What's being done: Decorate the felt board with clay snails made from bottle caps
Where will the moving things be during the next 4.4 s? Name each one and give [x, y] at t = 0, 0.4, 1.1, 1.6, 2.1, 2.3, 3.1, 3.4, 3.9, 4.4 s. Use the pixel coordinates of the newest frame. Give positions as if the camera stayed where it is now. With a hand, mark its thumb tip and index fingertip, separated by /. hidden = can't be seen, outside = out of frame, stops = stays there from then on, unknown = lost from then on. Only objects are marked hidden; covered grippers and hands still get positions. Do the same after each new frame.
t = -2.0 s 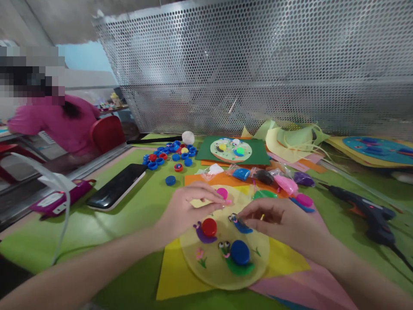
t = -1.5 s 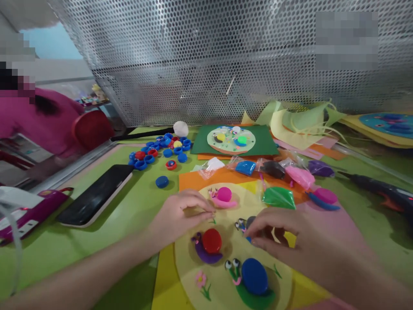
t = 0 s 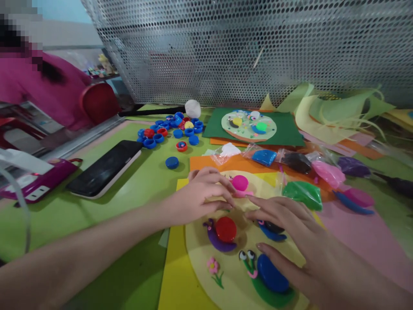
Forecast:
left hand: [229, 206]/[234, 208] [229, 207]/[232, 209] [228, 205]/[230, 204] [225, 204]/[225, 203] [220, 201]/[220, 204] [218, 198]/[217, 202] [214, 199]/[224, 196] [218, 203]/[231, 197] [220, 199]/[231, 198] [218, 198]/[227, 200]
right hand: [263, 239]/[249, 205] [256, 240]/[245, 194] [251, 242]/[241, 194] [243, 240]/[235, 198] [245, 242]/[234, 201] [244, 241]/[233, 200] [245, 243]/[234, 196] [246, 243]/[237, 191] [245, 244]/[237, 196] [244, 245]/[233, 199]

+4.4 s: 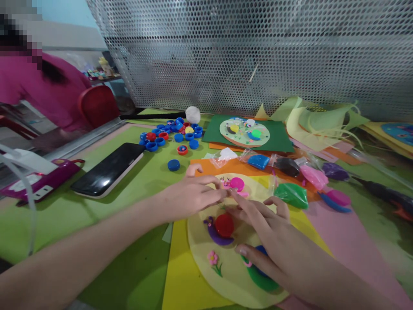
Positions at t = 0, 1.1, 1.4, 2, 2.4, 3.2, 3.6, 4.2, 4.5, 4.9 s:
left hand: [218, 198]/[226, 199] [211, 201]/[227, 192] [212, 201]/[223, 196] [215, 200]/[223, 196] [211, 195]/[230, 188] [210, 192]/[239, 180] [205, 187]/[232, 165] [208, 196]/[240, 179] [209, 201]/[241, 185] [206, 199]/[235, 186]
right hand: [241, 238]/[232, 198] [234, 237]/[231, 189] [233, 239]/[230, 193] [231, 242]/[229, 196] [238, 234]/[237, 185] [243, 237]/[240, 184] [236, 240]/[232, 191] [237, 243]/[234, 190] [238, 243]/[235, 191] [241, 243]/[238, 189]

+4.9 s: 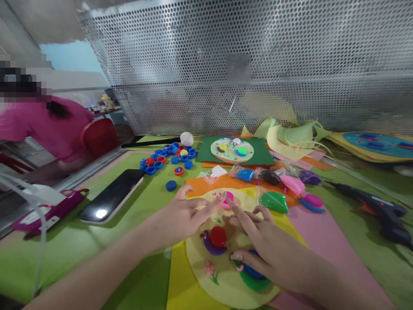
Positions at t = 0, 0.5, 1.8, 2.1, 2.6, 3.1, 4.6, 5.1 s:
left hand: [201, 214]/[223, 198] [201, 213]/[225, 200] [201, 213]/[228, 204] [203, 213]/[230, 206] [205, 201]/[208, 171] [208, 201]/[209, 175] unknown
right hand: [233, 249]/[225, 201] [231, 251]/[224, 207] [228, 259]/[222, 211] [232, 246]/[224, 213] [247, 231]/[239, 188] [253, 221]/[246, 187] [267, 204]/[264, 186] [266, 200]/[258, 186]

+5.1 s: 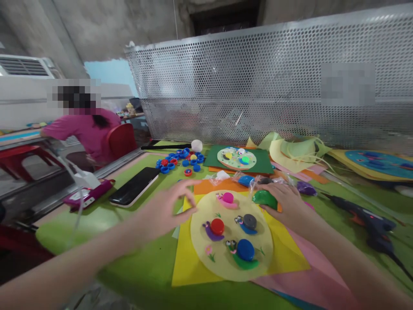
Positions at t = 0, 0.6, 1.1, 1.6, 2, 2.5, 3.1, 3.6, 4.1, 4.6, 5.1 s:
bag of green clay: [265, 199] [256, 206] [251, 209] [251, 210] [251, 210] [260, 197] [264, 195] [265, 195] [268, 200] [264, 198] [264, 198]
left hand: [195, 209]/[203, 189] [233, 200]/[236, 183] [232, 205]/[232, 176] [237, 206]/[221, 170] [237, 200]/[223, 171] [230, 186]/[215, 163] [230, 187]/[222, 168] [232, 191]/[224, 173] [235, 198]/[226, 173] [248, 225]/[249, 196] [241, 225]/[252, 197]
right hand: [261, 201]/[256, 189] [253, 215]/[246, 197] [249, 220]/[242, 201] [247, 221]/[240, 199] [248, 220]/[241, 200] [256, 202]/[253, 187] [259, 200]/[257, 185] [261, 200]/[258, 185] [265, 205]/[264, 188] [248, 226]/[255, 228] [247, 225]/[256, 231]

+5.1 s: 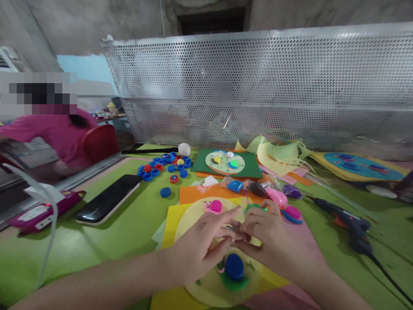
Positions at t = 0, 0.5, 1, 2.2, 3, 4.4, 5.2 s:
left hand: [229, 241]/[240, 209] [240, 265]/[244, 208] [242, 275]/[251, 214] [235, 257]/[242, 208] [236, 265]/[248, 215] [236, 248]/[230, 205] [235, 243]/[227, 205]
right hand: [236, 238]/[246, 245] [234, 241]/[248, 246] [231, 249]/[247, 255] [235, 239]/[247, 239] [240, 242]/[247, 248] [244, 235]/[254, 243] [243, 227]/[234, 233]

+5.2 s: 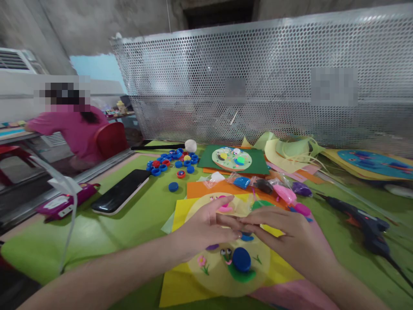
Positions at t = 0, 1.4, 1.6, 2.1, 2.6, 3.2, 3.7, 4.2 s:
left hand: [243, 236]/[234, 200] [210, 205]/[222, 193] [210, 205]/[222, 193] [211, 208]/[223, 200] [211, 210]/[224, 200] [211, 210]/[223, 201] stops
right hand: [251, 222]/[242, 226] [225, 220]/[224, 220] [226, 222]/[226, 221] [225, 222]/[226, 221] [226, 219]/[226, 223] [229, 221]/[226, 221] stops

